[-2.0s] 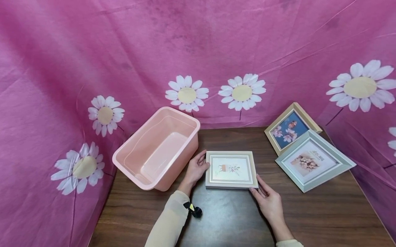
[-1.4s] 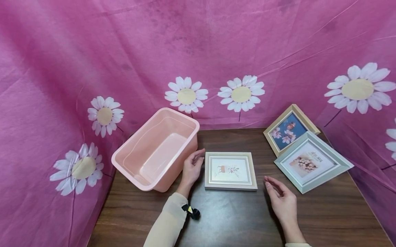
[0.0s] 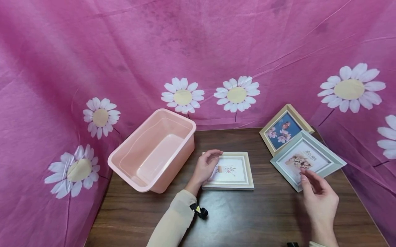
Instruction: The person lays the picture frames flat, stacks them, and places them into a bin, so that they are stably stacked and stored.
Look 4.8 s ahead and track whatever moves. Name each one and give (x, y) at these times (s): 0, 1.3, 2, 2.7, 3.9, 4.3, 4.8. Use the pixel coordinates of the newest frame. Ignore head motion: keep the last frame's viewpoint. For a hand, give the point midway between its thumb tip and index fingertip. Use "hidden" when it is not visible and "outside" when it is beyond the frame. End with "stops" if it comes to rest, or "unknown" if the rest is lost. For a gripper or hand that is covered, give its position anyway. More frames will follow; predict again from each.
pale green picture frame with bouquet print: (303, 161) (303, 161) (303, 161) (303, 161) (300, 162) (292, 162) (284, 162)
left hand: (224, 156) (245, 159) (254, 162) (253, 161) stops
right hand: (312, 175) (347, 175) (343, 173) (337, 172) (336, 172) (328, 170) (318, 169)

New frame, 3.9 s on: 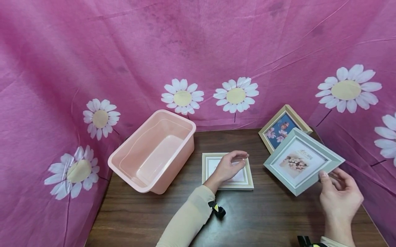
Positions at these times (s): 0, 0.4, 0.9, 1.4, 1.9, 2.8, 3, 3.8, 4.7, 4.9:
pale green picture frame with bouquet print: (299, 162) (291, 161) (283, 161) (275, 161) (272, 163) (265, 165) (263, 166) (264, 167) (270, 165) (270, 166)
left hand: (252, 159) (252, 159) (253, 158) (252, 157) (252, 157) (246, 154) (245, 156) (246, 159) (241, 172) (241, 174)
right hand: (335, 171) (327, 169) (317, 169) (309, 167) (306, 167) (299, 168) (297, 168) (298, 169) (304, 168) (305, 169)

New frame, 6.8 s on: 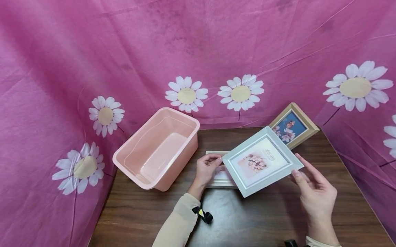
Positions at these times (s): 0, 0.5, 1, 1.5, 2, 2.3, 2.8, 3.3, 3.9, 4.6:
pale green picture frame with bouquet print: (259, 162) (250, 160) (244, 162) (241, 163) (239, 165) (239, 165) (237, 167) (235, 167) (232, 168) (231, 167)
left hand: (225, 160) (219, 154) (218, 156) (215, 156) (214, 157) (214, 157) (213, 157) (212, 156) stops
right hand: (305, 166) (293, 172) (284, 177) (277, 179) (273, 180) (270, 178) (267, 179) (264, 181) (261, 182) (258, 180)

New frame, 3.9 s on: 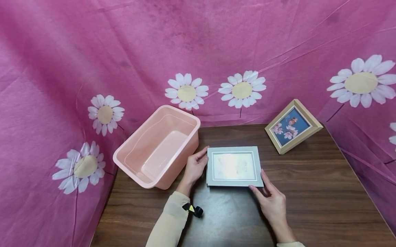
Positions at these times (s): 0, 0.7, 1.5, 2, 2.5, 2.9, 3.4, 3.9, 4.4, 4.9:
right hand: (263, 181) (259, 179) (259, 178) (259, 177) (264, 176) (276, 175) (287, 170) (295, 164) (306, 155) (315, 148)

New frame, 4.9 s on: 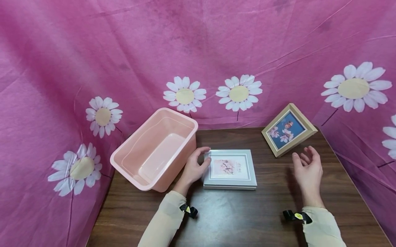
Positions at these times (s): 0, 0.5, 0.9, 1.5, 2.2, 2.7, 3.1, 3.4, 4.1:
left hand: (214, 154) (217, 154) (220, 153) (224, 153) (226, 153) (226, 153) (225, 152) (225, 151) (227, 148)
right hand: (310, 150) (312, 145) (308, 142) (303, 141) (303, 144) (304, 142) (303, 142) (304, 141) (307, 144)

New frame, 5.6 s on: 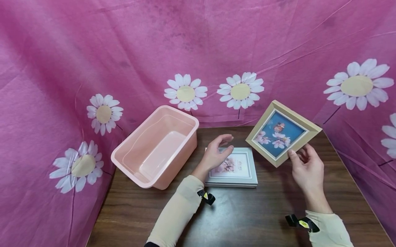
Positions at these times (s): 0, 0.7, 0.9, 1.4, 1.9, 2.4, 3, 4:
wooden picture frame with blue floral print: (280, 134) (272, 136) (270, 136) (268, 137) (264, 139) (261, 142) (258, 144) (254, 146)
right hand: (300, 147) (293, 148) (291, 147) (288, 149) (285, 150) (284, 151) (281, 153) (279, 153)

